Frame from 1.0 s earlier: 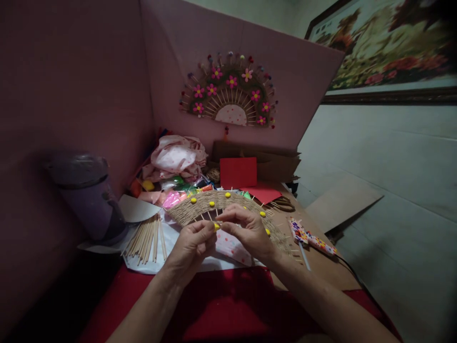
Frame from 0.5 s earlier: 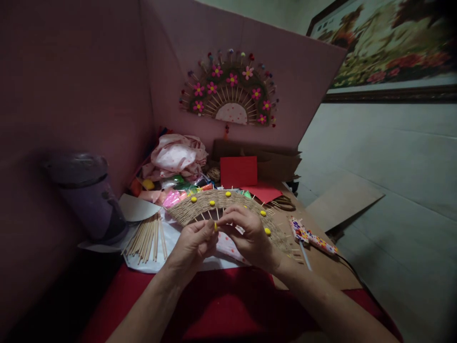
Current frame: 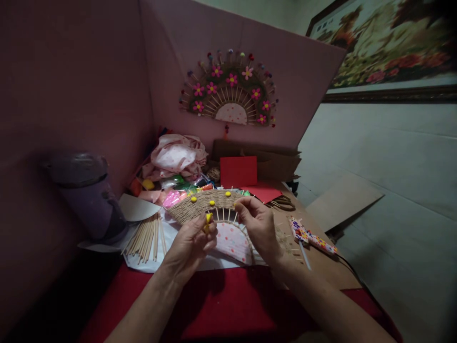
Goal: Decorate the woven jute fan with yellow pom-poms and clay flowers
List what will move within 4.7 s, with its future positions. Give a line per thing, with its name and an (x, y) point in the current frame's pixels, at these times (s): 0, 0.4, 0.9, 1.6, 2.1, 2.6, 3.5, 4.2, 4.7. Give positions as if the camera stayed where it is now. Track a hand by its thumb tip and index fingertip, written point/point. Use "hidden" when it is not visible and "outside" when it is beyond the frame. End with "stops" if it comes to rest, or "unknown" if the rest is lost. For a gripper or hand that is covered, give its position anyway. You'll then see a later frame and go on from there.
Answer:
yellow clay oval: (208, 217) (209, 215) (215, 224) (211, 228) (214, 223) (219, 225) (216, 226) (217, 229) (218, 230)
left hand: (210, 216)/(212, 223) (208, 215)/(212, 213) (218, 226)/(218, 222) (213, 219)/(218, 218) (216, 222)/(215, 219) (220, 225)/(217, 224) (217, 224)/(219, 225) (215, 221)/(213, 233) (217, 223)/(217, 237)
right hand: (233, 207)/(231, 213) (214, 233)/(211, 223) (217, 226)/(213, 220) (221, 221)/(219, 220) (220, 226)/(215, 220) (219, 226)/(219, 227) (216, 229)/(216, 226) (216, 231)/(212, 226) (217, 235)/(215, 231)

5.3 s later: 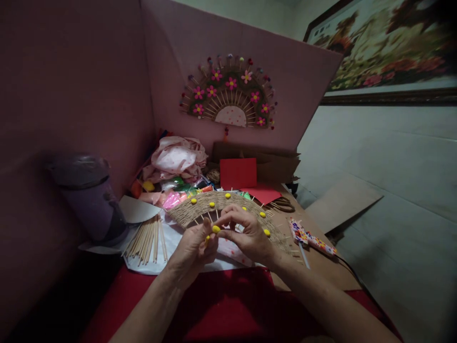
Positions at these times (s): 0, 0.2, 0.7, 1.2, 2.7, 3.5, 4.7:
yellow clay oval: (216, 229) (217, 230) (217, 228) (217, 227) (212, 224) (196, 211) (184, 219)
left hand: (214, 220)/(218, 233) (216, 223)/(217, 235) (216, 222)/(213, 235) (215, 221)/(214, 235) (209, 217)/(210, 232) (175, 222)/(169, 218) (182, 223)/(178, 215)
right hand: (216, 231)/(215, 228) (216, 232)/(216, 228) (215, 232)/(215, 228) (215, 230)/(215, 226) (212, 229)/(211, 224) (198, 212)/(196, 211) (187, 219)/(185, 219)

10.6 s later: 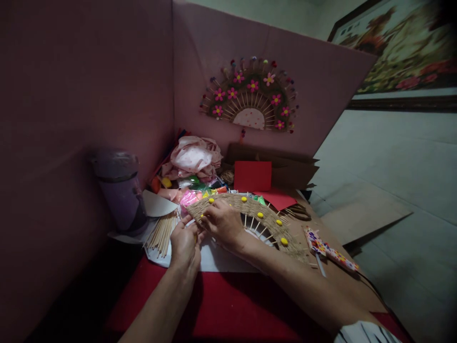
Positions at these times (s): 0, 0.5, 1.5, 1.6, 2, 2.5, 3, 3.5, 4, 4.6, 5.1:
right hand: (204, 216)/(207, 217) (204, 226)/(202, 219) (211, 219)/(209, 221) (211, 221)/(208, 222) (202, 219)/(204, 218) (201, 221)/(203, 218) (204, 219)/(206, 218) (199, 221)/(202, 219) (206, 222)/(208, 220) (210, 226)/(207, 221) (208, 227)/(208, 223)

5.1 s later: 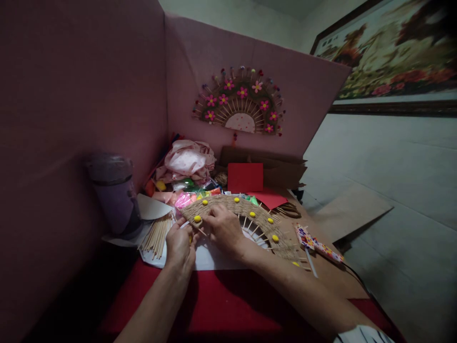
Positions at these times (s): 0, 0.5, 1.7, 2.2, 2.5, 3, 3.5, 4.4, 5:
small yellow clay scrap: hidden hidden hidden (225, 219) (223, 218) (227, 217) (214, 212) hidden hidden
small plastic bag of yellow clay: (160, 186) (160, 186) (160, 186) (160, 186) (160, 186) (160, 186) (160, 186) (190, 187) (215, 188)
left hand: (198, 228)/(192, 214) (192, 220)/(185, 210) (223, 210)/(218, 206) (231, 218)/(222, 217) (227, 215)/(223, 219) (231, 218)/(229, 219) (220, 210)/(217, 212) (169, 188)/(167, 187) (214, 183)/(209, 190)
right hand: (202, 227)/(203, 223) (234, 238)/(223, 231) unknown

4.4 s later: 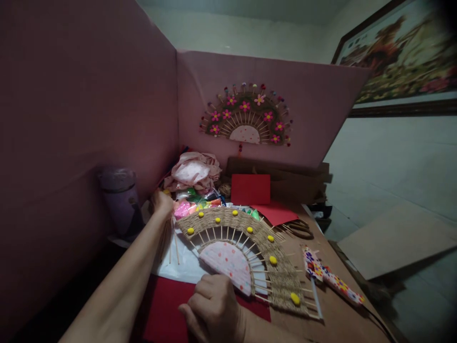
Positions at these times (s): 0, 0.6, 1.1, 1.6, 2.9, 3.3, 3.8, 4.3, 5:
small plastic bag of yellow clay: (190, 196) (211, 199) (221, 237) (214, 235) (211, 241) stops
left hand: (172, 196)/(169, 196) (202, 195)/(199, 201) (224, 225)/(220, 226) (219, 223)/(216, 230) (218, 225)/(212, 234) stops
right hand: (183, 309)/(195, 317) (207, 278)/(204, 263) (229, 231)/(228, 231) (229, 232)/(223, 242) (221, 238)/(218, 245) stops

